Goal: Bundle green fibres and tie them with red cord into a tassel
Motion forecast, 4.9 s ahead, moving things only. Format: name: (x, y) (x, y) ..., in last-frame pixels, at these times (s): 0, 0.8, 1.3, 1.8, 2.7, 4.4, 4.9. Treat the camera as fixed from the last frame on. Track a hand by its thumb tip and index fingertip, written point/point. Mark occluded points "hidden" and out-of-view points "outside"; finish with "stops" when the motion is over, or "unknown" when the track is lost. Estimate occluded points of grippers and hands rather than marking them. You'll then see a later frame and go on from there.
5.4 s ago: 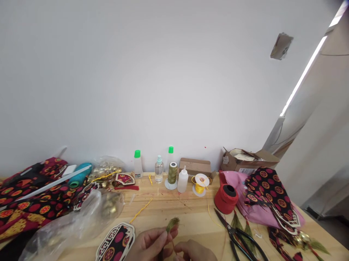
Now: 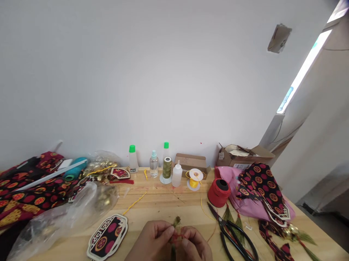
bundle of green fibres: (174, 236) (171, 238) (163, 234) (163, 236) (161, 238) (163, 231) (164, 236)
red cord: (179, 237) (181, 230) (180, 230) (180, 230) (182, 239) (185, 237) (180, 232)
left hand: (179, 226)/(174, 243) (177, 226)/(176, 241) (171, 217)/(168, 231) (169, 221)/(169, 236) (165, 224)/(168, 235) (166, 219)/(169, 227) (164, 219)/(165, 221)

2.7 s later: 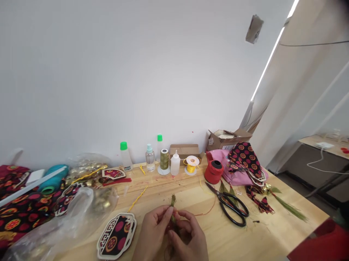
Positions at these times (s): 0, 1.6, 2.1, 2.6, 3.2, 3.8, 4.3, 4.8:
bundle of green fibres: (172, 221) (173, 215) (174, 219) (172, 219) (174, 220) (168, 211) stops
red cord: (192, 215) (194, 213) (189, 211) (184, 210) (184, 202) (185, 198) (186, 208) (183, 211)
left hand: (175, 208)/(178, 216) (175, 204)/(178, 210) (173, 204)/(173, 207) (171, 205)/(171, 205) (174, 207)/(175, 208) (168, 204)/(169, 203) (172, 204)/(174, 208) (173, 204)/(174, 208)
right hand: (170, 231)/(176, 214) (178, 224)/(174, 211) (184, 229)/(183, 232) (180, 214)/(179, 204) (192, 197)/(188, 195) unknown

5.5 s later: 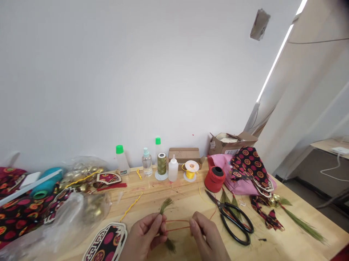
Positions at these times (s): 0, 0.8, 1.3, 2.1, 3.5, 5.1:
bundle of green fibres: (163, 225) (166, 221) (165, 220) (168, 223) (168, 239) (163, 230)
red cord: (180, 224) (176, 231) (176, 230) (172, 238) (175, 232) (179, 243)
left hand: (165, 217)/(168, 221) (168, 220)/(170, 231) (169, 219)/(172, 227) (172, 221)/(171, 240) (174, 228)/(178, 235) (162, 218)/(166, 220)
right hand: (192, 219)/(195, 237) (189, 211)/(186, 216) (179, 225)/(182, 225) (175, 236)/(170, 228) (177, 236)/(179, 229) unknown

